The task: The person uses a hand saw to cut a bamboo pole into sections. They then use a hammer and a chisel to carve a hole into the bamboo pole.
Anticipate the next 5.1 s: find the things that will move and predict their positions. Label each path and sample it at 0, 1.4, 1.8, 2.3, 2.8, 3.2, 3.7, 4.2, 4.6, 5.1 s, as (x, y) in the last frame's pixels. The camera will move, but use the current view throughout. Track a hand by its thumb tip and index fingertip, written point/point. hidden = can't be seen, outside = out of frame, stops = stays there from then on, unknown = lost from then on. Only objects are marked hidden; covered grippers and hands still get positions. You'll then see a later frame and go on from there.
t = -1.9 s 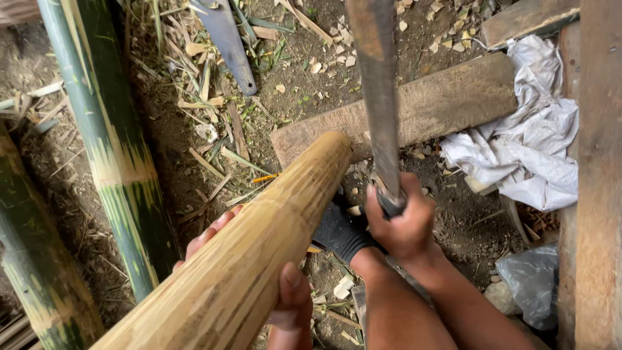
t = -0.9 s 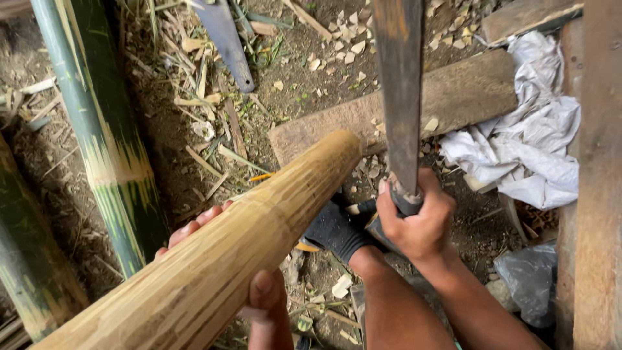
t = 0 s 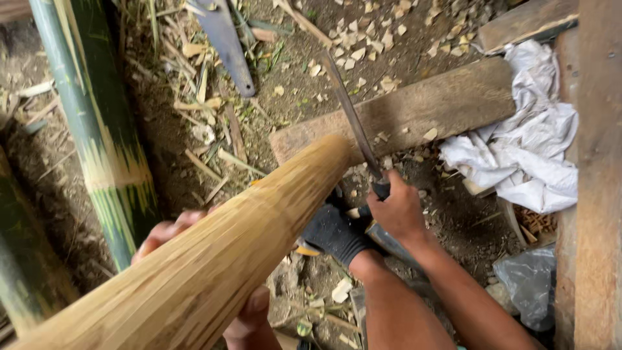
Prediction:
peeled bamboo section: (228, 248) (234, 263) (234, 256) (235, 256) (243, 256) (223, 263) (224, 263) (259, 264) (273, 263) (274, 266)
machete: (350, 112) (344, 114) (400, 102) (402, 100) (389, 107) (381, 98) (345, 104) (351, 107) (338, 119) (337, 121)
left hand: (254, 295)/(154, 250) (278, 294)/(174, 269) (262, 280)/(194, 245) (258, 296)/(179, 271) (273, 291)/(176, 257) (220, 278)/(106, 263) (254, 298)/(164, 260) (294, 325)/(199, 276) (305, 313)/(206, 262) (306, 326)/(197, 280)
right hand: (373, 189)/(382, 179) (366, 184)/(375, 171) (377, 190)/(387, 183) (380, 189)/(390, 180) (380, 195)/(393, 183) (385, 185)/(396, 173) (366, 192)/(377, 177) (378, 195)/(392, 181) (369, 189)/(377, 180) (373, 188)/(383, 176)

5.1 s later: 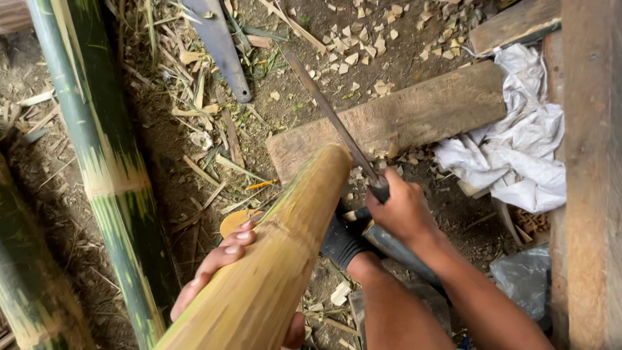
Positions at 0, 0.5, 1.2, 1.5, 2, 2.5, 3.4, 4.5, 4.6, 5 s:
peeled bamboo section: (270, 262) (264, 253) (268, 256) (266, 252) (272, 254) (262, 253) (282, 252) (254, 247) (259, 249) (259, 240)
machete: (335, 122) (341, 104) (342, 113) (348, 106) (352, 105) (370, 102) (347, 111) (389, 101) (372, 99) (385, 98)
left hand: (301, 320)/(196, 275) (291, 295)/(224, 230) (287, 304)/(226, 249) (291, 302)/(211, 244) (295, 298)/(270, 233) (303, 280)/(235, 234) (288, 298)/(292, 217) (277, 292)/(196, 251) (292, 296)/(220, 246) (265, 277)/(165, 227)
right hand: (371, 187)/(381, 176) (377, 183)/(390, 173) (374, 181)/(383, 169) (380, 190)/(391, 175) (380, 193)/(390, 179) (384, 191)/(397, 175) (370, 188)/(380, 179) (387, 191)/(402, 181) (379, 184)/(392, 173) (384, 187)/(398, 176)

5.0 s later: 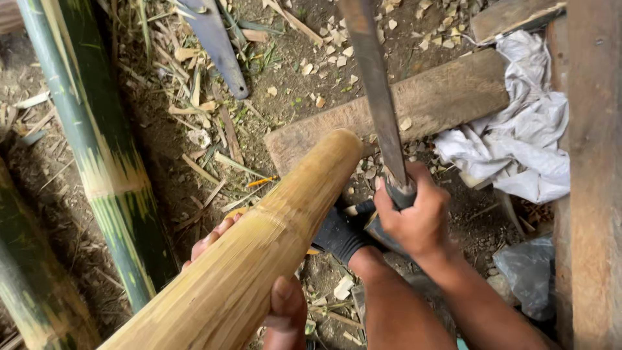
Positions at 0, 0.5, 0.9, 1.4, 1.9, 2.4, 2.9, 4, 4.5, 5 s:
peeled bamboo section: (253, 251) (265, 250) (266, 250) (254, 251) (237, 245) (246, 239) (253, 245) (220, 42) (248, 13) (248, 13)
machete: (379, 97) (390, 103) (378, 97) (384, 94) (387, 99) (399, 93) (385, 93) (392, 90) (366, 84) (349, 82)
hand saw: (214, 39) (214, 39) (214, 39) (214, 39) (214, 39) (214, 39) (214, 39) hidden (188, 9) (130, 21)
left hand: (259, 291)/(156, 241) (339, 258)/(267, 195) (307, 293)/(253, 238) (286, 276)/(185, 223) (260, 257)/(182, 260) (281, 256)/(202, 248) (296, 265)/(212, 234) (291, 84)/(258, 86) (239, 45)/(225, 50) (164, 68)/(160, 68)
right hand: (381, 188)/(395, 176) (381, 192)/(392, 183) (386, 186)/(399, 174) (395, 184)/(408, 170) (389, 186)/(403, 173) (389, 183)/(401, 172) (386, 182)/(396, 170) (394, 163)/(419, 131) (375, 145)/(391, 111) (348, 155)/(350, 127)

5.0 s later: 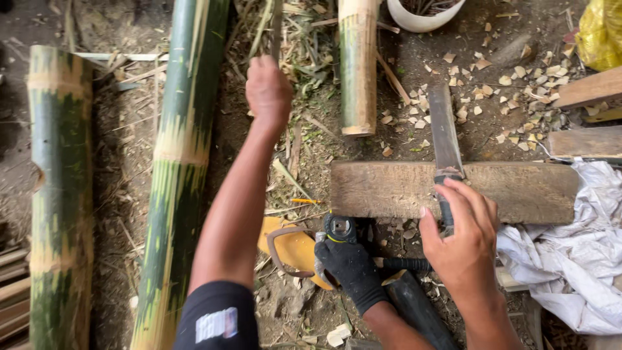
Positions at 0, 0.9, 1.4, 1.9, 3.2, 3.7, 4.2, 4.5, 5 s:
machete: (445, 146) (392, 203) stops
hand saw: (275, 29) (165, 337) hidden hidden outside outside outside outside outside
long green bamboo pole: (182, 146) (182, 146) (122, 270) (148, 275) (111, 268) (115, 273) (115, 268) (116, 269) (124, 266)
left hand: (273, 72)/(269, 70) outside outside outside outside outside outside outside outside
right hand: (426, 210)/(440, 186) (223, 274)/(222, 224) unknown

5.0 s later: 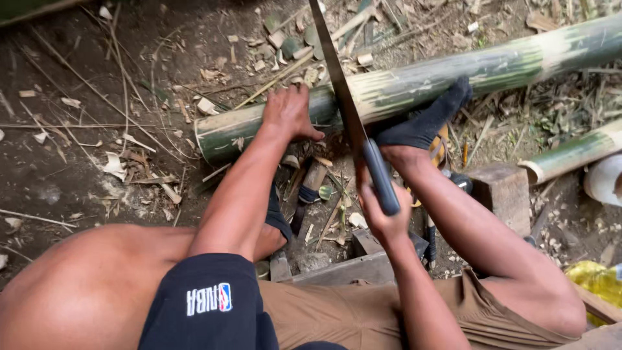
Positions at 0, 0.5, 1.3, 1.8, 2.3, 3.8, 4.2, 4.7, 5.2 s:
hand saw: (348, 107) (350, 110) (384, 218) (392, 222) (387, 214) outside (589, 210) (561, 209) (561, 209)
long green bamboo pole: (539, 54) (547, 53) (551, 50) (549, 52) (553, 47) (548, 66) (559, 70) (529, 58) (529, 58)
claw hammer: (430, 233) (430, 233) (430, 233) (430, 233) (430, 233) (430, 233) (430, 233) (468, 212) outside
wooden-handled chisel: (307, 192) (307, 192) (307, 192) (307, 192) (307, 192) (307, 192) (307, 192) (307, 192) (327, 155)
left hand: (322, 141)/(299, 89) (320, 139)/(298, 86) (322, 137)/(299, 86) (323, 137)/(303, 85) (322, 136)/(300, 82) (322, 141)/(312, 90) (318, 144)/(305, 87) (339, 145)/(330, 124) (339, 175)/(325, 149)
right hand: (366, 169)/(370, 175) (366, 184)/(366, 189) (382, 134)/(384, 132) (391, 138)/(395, 140) (392, 224)/(398, 233) outside (522, 253)/(554, 248) (450, 232)/(458, 226) (499, 215)/(508, 206)

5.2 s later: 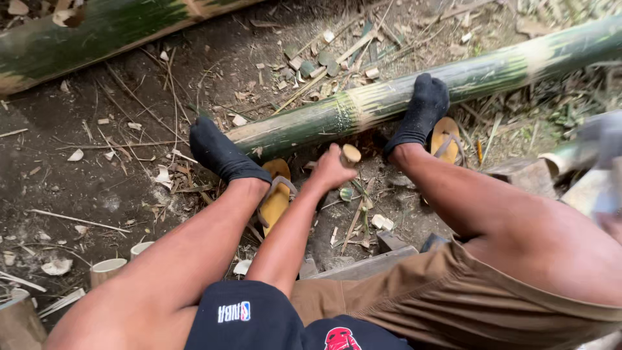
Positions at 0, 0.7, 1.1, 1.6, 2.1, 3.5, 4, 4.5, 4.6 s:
claw hammer: (605, 165) (428, 116) (438, 72) (451, 65) (438, 64) (497, 60) hidden hidden hidden
wooden-handled chisel: (342, 160) (287, 91) (318, 69) (423, 86) (415, 81) (407, 66) (407, 72) stops
left hand: (354, 173)/(339, 153) (311, 71)/(300, 56) (331, 66)/(322, 45) (446, 56)/(447, 63) (439, 46)/(431, 52) (451, 36)/(425, 44) (451, 40)/(427, 52) (439, 38)/(425, 52) (442, 40)/(425, 52)
right hand: (503, 184)/(511, 177) (418, 150)/(429, 162) (428, 151)/(438, 166) (463, 147)/(473, 164) (454, 144)/(465, 160) (402, 81)/(395, 84) (402, 66)/(392, 71) (423, 81)/(425, 92) (424, 84)/(426, 97)

